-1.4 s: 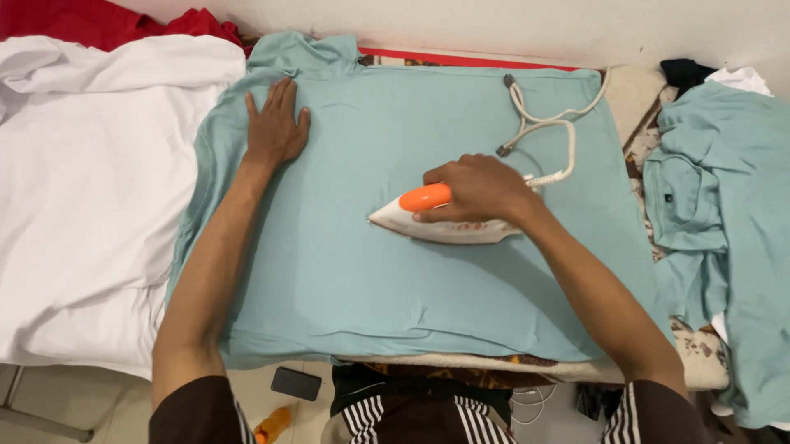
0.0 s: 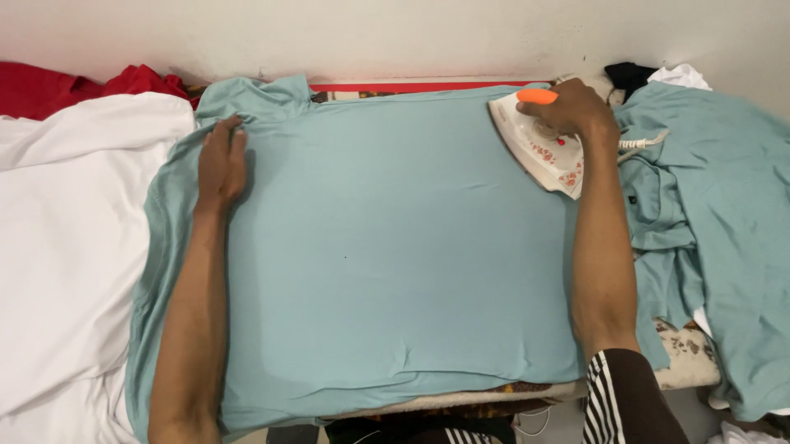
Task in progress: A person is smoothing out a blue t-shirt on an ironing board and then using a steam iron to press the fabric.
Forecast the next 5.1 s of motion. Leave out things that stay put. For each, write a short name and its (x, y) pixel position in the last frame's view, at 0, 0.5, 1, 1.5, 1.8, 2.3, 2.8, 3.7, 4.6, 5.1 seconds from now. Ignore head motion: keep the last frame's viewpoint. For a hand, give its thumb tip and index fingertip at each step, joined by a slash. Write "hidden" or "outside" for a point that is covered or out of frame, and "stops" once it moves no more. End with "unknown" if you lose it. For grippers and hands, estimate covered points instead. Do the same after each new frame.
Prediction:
white and orange steam iron: (543, 142) (414, 216) (341, 149) (518, 121) (560, 129) (666, 46) (640, 52) (634, 50) (635, 53) (627, 53)
white iron power cord: (632, 148) (557, 153) (509, 147) (600, 144) (657, 142) (603, 158) (595, 159) stops
left hand: (239, 132)/(241, 119) (251, 148)/(250, 126) (231, 125)/(233, 111) (236, 125)/(235, 109) (241, 125)/(239, 109) (247, 121)/(247, 114) (248, 122)/(247, 114) (254, 121)/(251, 115) stops
right hand: (522, 110)/(554, 117) (379, 211)/(402, 203) (297, 127)/(326, 111) (497, 83)/(524, 96) (550, 96)/(584, 103) (711, 21)/(699, 40) (668, 46)/(664, 46) (648, 49)/(656, 50) (663, 58)/(656, 62) (629, 69)/(640, 53)

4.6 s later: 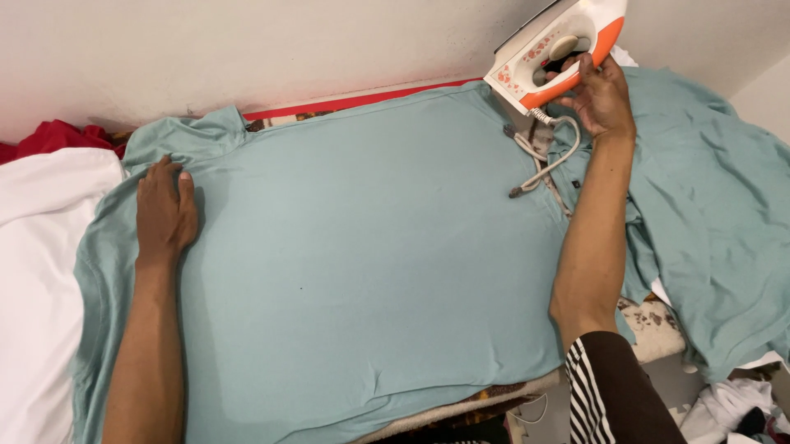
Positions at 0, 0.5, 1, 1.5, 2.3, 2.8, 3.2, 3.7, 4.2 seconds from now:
white and orange steam iron: (555, 52) (548, 53) (538, 59) (534, 52) stops
white iron power cord: (538, 162) (538, 162) (538, 162) (536, 161) (554, 127) (534, 136) (536, 143) (523, 142) (537, 123)
right hand: (582, 54)/(577, 57) (552, 68)/(561, 50) (541, 88)/(557, 56) (515, 155)/(523, 149) (558, 119)/(566, 115) (538, 115)/(561, 115) (542, 112)/(558, 113) (509, 152)/(530, 151) (524, 138)/(532, 140)

